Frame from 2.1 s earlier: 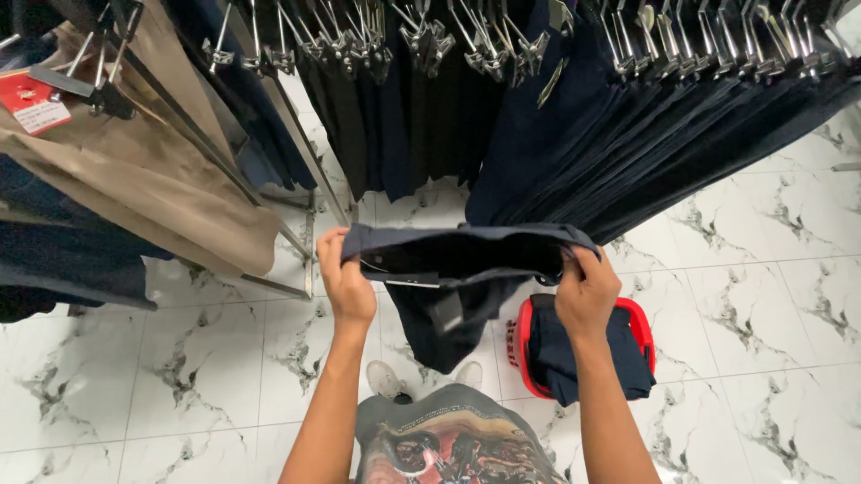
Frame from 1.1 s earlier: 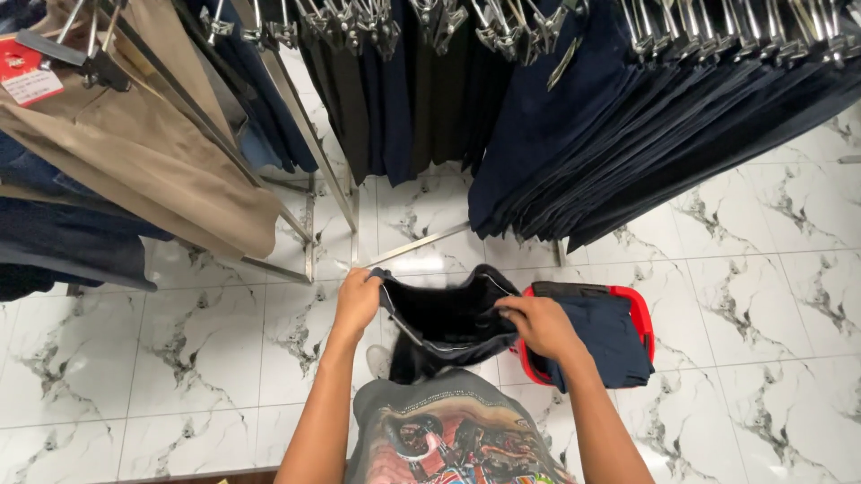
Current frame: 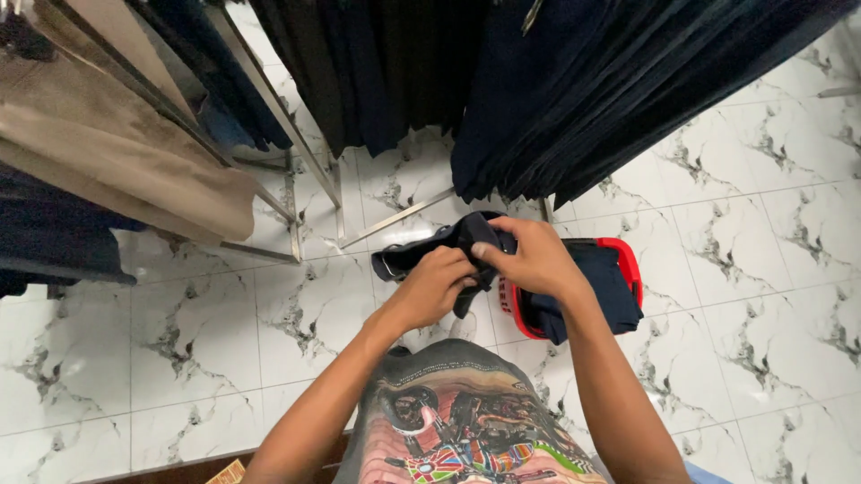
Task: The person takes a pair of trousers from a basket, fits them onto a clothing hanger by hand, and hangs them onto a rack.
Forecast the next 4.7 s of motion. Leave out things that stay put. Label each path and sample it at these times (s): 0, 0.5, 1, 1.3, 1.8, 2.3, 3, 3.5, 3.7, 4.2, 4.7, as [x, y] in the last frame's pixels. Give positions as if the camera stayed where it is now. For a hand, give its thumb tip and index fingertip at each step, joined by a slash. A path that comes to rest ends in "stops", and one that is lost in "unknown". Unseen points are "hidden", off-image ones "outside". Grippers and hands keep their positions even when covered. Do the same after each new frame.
dark navy trousers with yellow tag: [437, 253] [456, 278] [457, 289] [451, 284] [464, 279] [465, 265] [436, 258] [437, 247] [436, 242] [418, 256] [432, 279]
left hand: [474, 278]/[473, 282] [459, 286]/[444, 292] [465, 279]/[466, 282] [456, 273]/[465, 274] [470, 253]/[463, 254] [433, 335]/[421, 287] [362, 254]/[345, 259] [371, 273]/[346, 284] [364, 259]/[340, 276] [310, 265]/[311, 229] [438, 247]/[457, 221]
right hand: [477, 247]/[482, 226] [499, 265]/[484, 254] [465, 257]/[474, 240] [451, 258]/[466, 245] [460, 283]/[468, 248] [520, 225]/[519, 217] [550, 182]/[541, 201] [546, 168]/[522, 202] [559, 167]/[523, 199] [530, 162]/[513, 209] [458, 215]/[472, 201]

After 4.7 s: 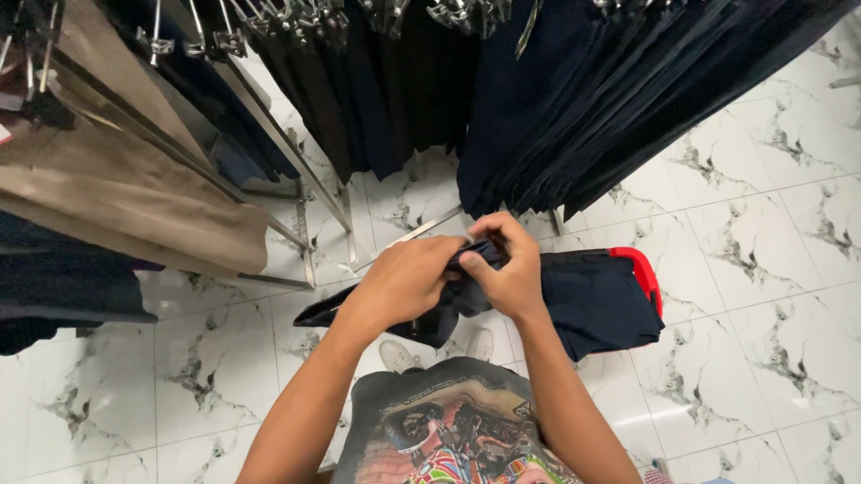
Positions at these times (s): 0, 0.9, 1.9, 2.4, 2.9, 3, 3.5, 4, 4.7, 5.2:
dark navy trousers with yellow tag: [437, 312] [419, 311] [410, 276] [418, 292] [417, 283] [416, 283] [430, 294] [427, 300] [428, 306] [440, 278]
left hand: [441, 279]/[459, 252] [439, 276]/[447, 255] [392, 259]/[409, 231] [409, 262]/[430, 239] [388, 270]/[404, 242] [389, 272]/[404, 245] [409, 278]/[424, 251] [406, 281]/[419, 253] [441, 298]/[433, 261] [350, 301]/[357, 277]
right hand: [458, 249]/[472, 233] [450, 307]/[448, 303] [471, 308]/[475, 288] [449, 269]/[448, 270] [463, 272]/[450, 247] [469, 290]/[467, 290] [489, 289]/[483, 269] [474, 308]/[473, 307] [440, 275]/[435, 263] [528, 219]/[525, 211]

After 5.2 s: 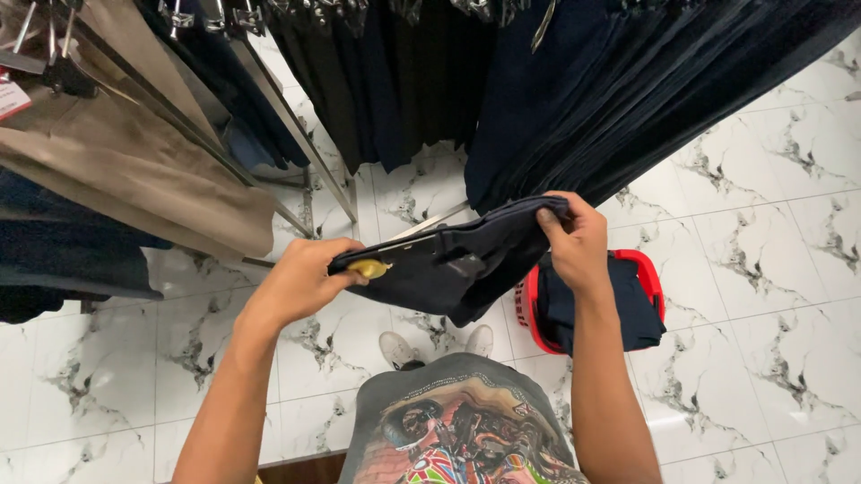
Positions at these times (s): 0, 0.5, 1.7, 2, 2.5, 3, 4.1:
dark navy trousers with yellow tag: [451, 262] [476, 256] [370, 268] [355, 274] [408, 243] [489, 179] [557, 96]
left hand: [361, 281]/[369, 257] [425, 297]/[421, 278] [292, 169]/[287, 159] [272, 145]/[271, 190] [341, 229]/[331, 276] [445, 213]/[442, 185] [592, 15]/outside
right hand: [541, 208]/[539, 200] [580, 174]/[580, 199] [441, 248]/[453, 269] [407, 273]/[418, 289] [502, 160]/[496, 187] [555, 111]/[545, 137] [564, 87]/[565, 75]

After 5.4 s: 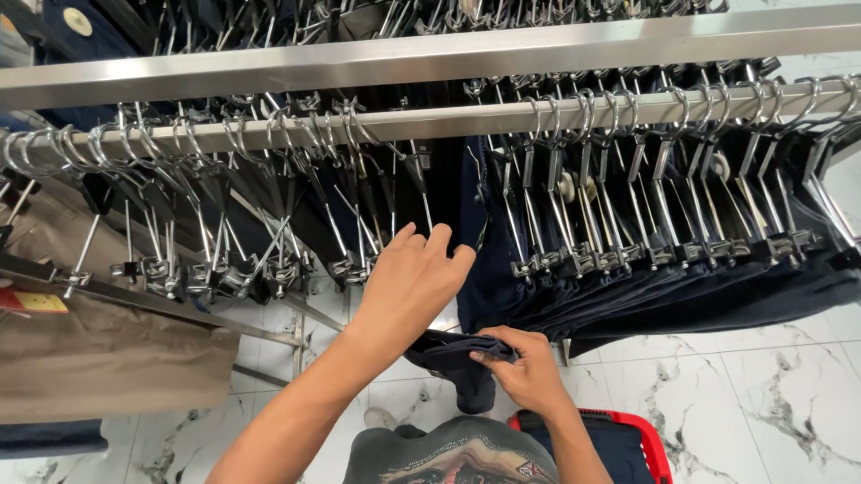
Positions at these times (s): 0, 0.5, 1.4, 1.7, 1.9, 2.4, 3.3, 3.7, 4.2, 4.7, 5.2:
dark navy trousers with yellow tag: [457, 360] [449, 362] [458, 377] [460, 380] [461, 382] [484, 395] [391, 444] outside outside outside outside
metal clip hanger: [418, 175] [403, 175] [445, 167] [448, 170] [447, 173] [466, 298] [349, 408] [253, 441] [213, 454] [235, 443] [233, 414]
left hand: [420, 266]/[440, 276] [440, 280]/[423, 275] [430, 272]/[453, 293] [435, 285]/[463, 303] [432, 294]/[466, 300] [478, 365]/[498, 337] [375, 417]/[378, 385] [310, 447]/[317, 434] [292, 465]/[303, 449] [314, 473]/[317, 437] [332, 454]/[343, 419]
right hand: [472, 351]/[471, 343] [474, 354]/[474, 345] [469, 368]/[473, 362] [470, 371]/[471, 360] [474, 372]/[475, 362] [495, 389]/[495, 373] [412, 425]/[418, 413] [358, 459]/[361, 446] outside/[328, 459] outside/[331, 457] [337, 472]/[354, 433]

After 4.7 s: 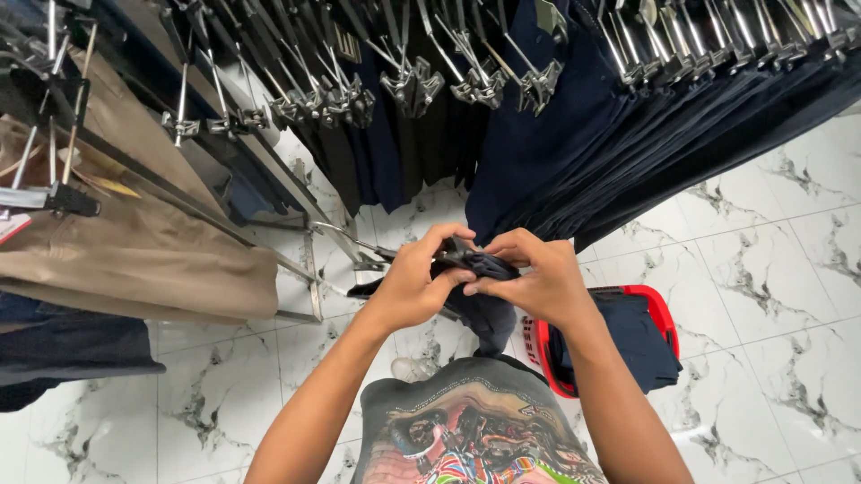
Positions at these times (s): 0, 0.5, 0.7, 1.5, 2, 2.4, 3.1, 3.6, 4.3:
dark navy trousers with yellow tag: [478, 298] [461, 289] [460, 296] [488, 266] [501, 264] [501, 272] [469, 292] [457, 285] [458, 286]
metal clip hanger: [390, 255] [380, 233] [395, 233] [436, 238] [516, 214] [514, 222] [522, 235] [531, 237] [538, 239]
left hand: [468, 269]/[467, 237] [475, 258]/[487, 221] [480, 253]/[502, 221] [401, 226]/[399, 211] [420, 248]/[431, 235] [439, 242]/[446, 245] [415, 246]/[421, 254] [420, 243]/[431, 256] [431, 244]/[441, 252]
right hand: [469, 284]/[484, 251] [478, 275]/[486, 245] [472, 254]/[485, 233] [530, 229]/[533, 216] [624, 215]/[603, 215] [583, 226]/[596, 218] [463, 238]/[455, 200] [461, 247]/[450, 199] [456, 254]/[465, 222]

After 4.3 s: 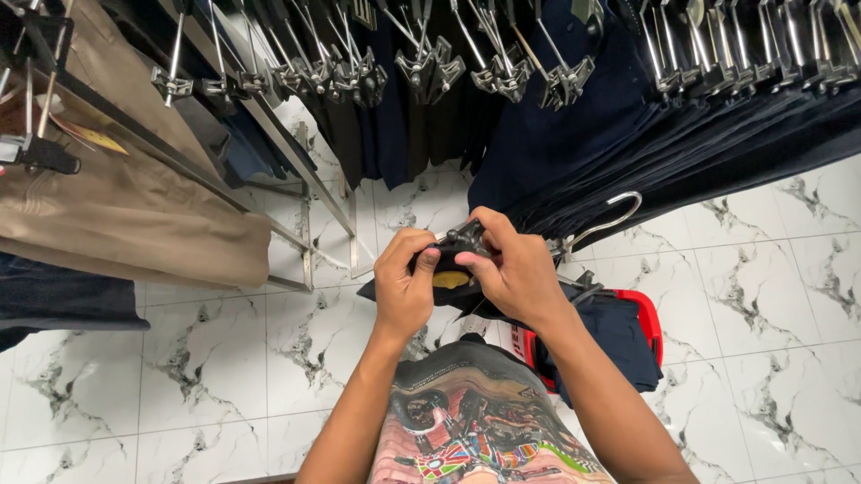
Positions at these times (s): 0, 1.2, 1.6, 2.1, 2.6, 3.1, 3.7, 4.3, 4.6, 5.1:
dark navy trousers with yellow tag: [455, 289] [442, 306] [440, 308] [448, 301] [458, 285] [457, 286] [456, 291] [469, 278] [456, 276] [482, 297]
metal clip hanger: [545, 250] [534, 279] [541, 279] [543, 276] [543, 271] [542, 264] [519, 257] [515, 245] [504, 241] [490, 242]
left hand: [431, 242]/[441, 251] [431, 259]/[427, 252] [433, 268]/[428, 259] [434, 257]/[439, 255] [438, 255]/[443, 254] [446, 256]/[448, 251] [447, 248]/[448, 237] [426, 241]/[427, 232] [428, 245]/[410, 206] [502, 263]/[492, 233]
right hand: [457, 256]/[470, 222] [453, 262]/[453, 244] [446, 284]/[450, 238] [462, 273]/[459, 212] [489, 267]/[493, 230] [476, 249]/[477, 224] [471, 263]/[495, 210] [517, 245]/[518, 252] [505, 245]/[510, 249] [499, 261]/[492, 258]

